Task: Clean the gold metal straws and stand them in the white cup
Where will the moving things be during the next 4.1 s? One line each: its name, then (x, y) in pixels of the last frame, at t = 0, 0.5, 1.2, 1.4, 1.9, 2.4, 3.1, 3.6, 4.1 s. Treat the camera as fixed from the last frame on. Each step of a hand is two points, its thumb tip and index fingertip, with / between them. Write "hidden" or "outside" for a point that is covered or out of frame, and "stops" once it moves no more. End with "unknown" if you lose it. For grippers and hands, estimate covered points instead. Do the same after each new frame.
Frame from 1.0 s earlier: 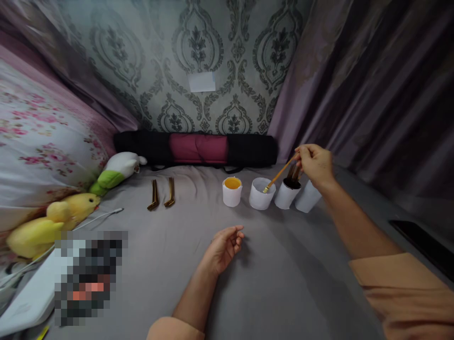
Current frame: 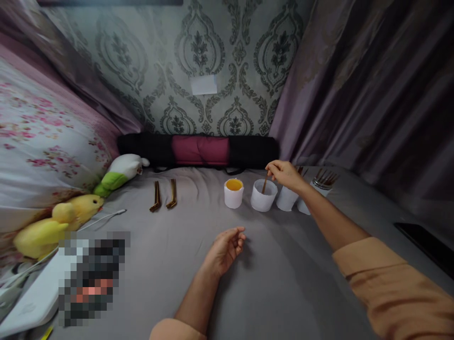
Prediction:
right hand: (269, 167)/(265, 171) (269, 167)/(264, 170) (267, 170)/(263, 170) (267, 170)/(263, 170) (267, 172)/(263, 171) (268, 171)/(264, 170) (272, 167)/(269, 172) (256, 189)/(254, 196) (244, 211)/(243, 220)

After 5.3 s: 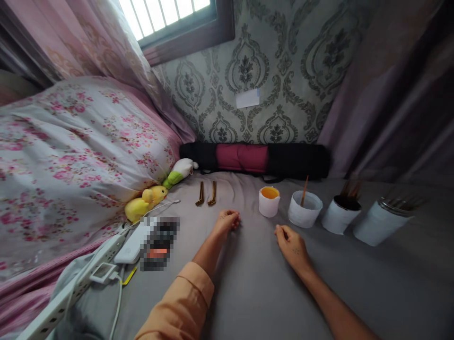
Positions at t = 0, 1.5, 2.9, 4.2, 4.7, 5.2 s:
left hand: (240, 213)/(239, 214) (215, 200)/(212, 200) stops

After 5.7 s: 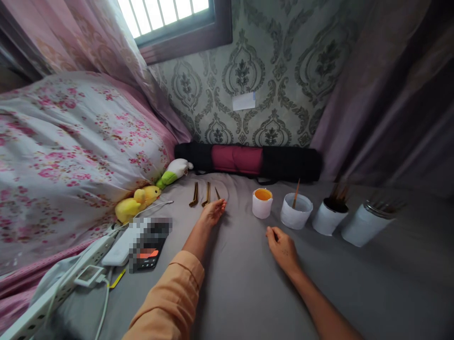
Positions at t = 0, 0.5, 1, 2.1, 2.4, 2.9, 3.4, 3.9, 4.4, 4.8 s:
gold metal straw: (219, 195) (226, 202) (233, 208) (248, 208) (255, 211) (270, 226) (273, 223) stops
left hand: (223, 200)/(224, 200) (234, 212)/(235, 210) (243, 220)/(244, 218) (253, 234)/(258, 229) (254, 237)/(260, 231) (256, 242)/(265, 235) (256, 243)/(263, 239) (258, 242)/(263, 240) (260, 245)/(265, 243) (264, 246)/(266, 242)
right hand: (268, 229)/(267, 238) (269, 229)/(267, 238) (268, 229)/(267, 238) (269, 229)/(265, 233) (269, 229)/(264, 229) (271, 228)/(266, 223) (271, 229)/(267, 225) stops

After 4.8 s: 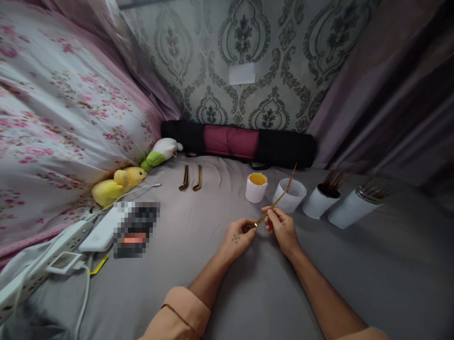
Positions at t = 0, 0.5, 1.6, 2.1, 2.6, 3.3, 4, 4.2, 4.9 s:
gold metal straw: (270, 209) (273, 207) (273, 210) (277, 213) (279, 215) (279, 215) (278, 212) (277, 212) (295, 200)
right hand: (269, 210)/(263, 211) (270, 210)/(265, 211) (272, 212)/(265, 212) (291, 203)/(279, 203) (307, 197)/(294, 197) (308, 190)/(300, 194) (301, 188)/(297, 192) (301, 188)/(297, 191) (327, 176)/(323, 180)

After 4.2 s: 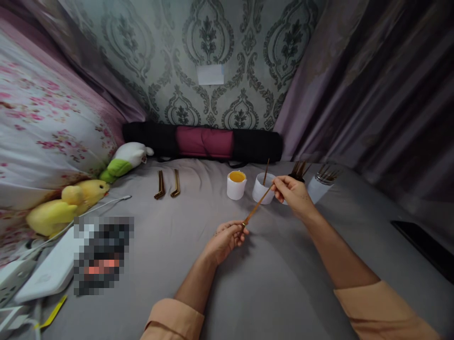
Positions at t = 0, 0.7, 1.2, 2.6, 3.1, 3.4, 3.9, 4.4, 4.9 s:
gold metal straw: (258, 204) (272, 191) (292, 169) (282, 171) (277, 174) (274, 174) (272, 176) stops
left hand: (243, 227)/(245, 223) (237, 221)/(242, 219) stops
right hand: (275, 179)/(272, 183) (294, 166)/(292, 170) (321, 147)/(317, 150) (292, 150)/(290, 153) (283, 155)/(280, 158) (279, 157)/(277, 160) (276, 159)/(273, 162) stops

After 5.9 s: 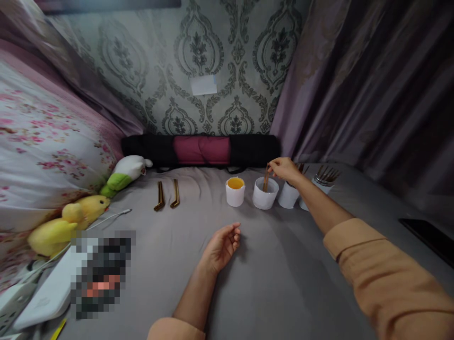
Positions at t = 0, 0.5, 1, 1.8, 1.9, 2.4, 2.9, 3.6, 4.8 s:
left hand: (235, 227)/(239, 224) (235, 227)/(239, 224) (235, 228)/(239, 225) (235, 229)/(238, 226) (236, 230)/(238, 227) (235, 230)/(237, 228) (235, 229)/(237, 227) (234, 228)/(237, 227) (199, 205)/(199, 206)
right hand: (269, 164)/(267, 166) (269, 166)/(266, 169) (273, 166)/(269, 168) (287, 172)/(282, 179) (286, 175)/(281, 182) (262, 197)/(258, 205) (247, 212)/(246, 221) (246, 215)/(246, 223) (246, 215)/(245, 223)

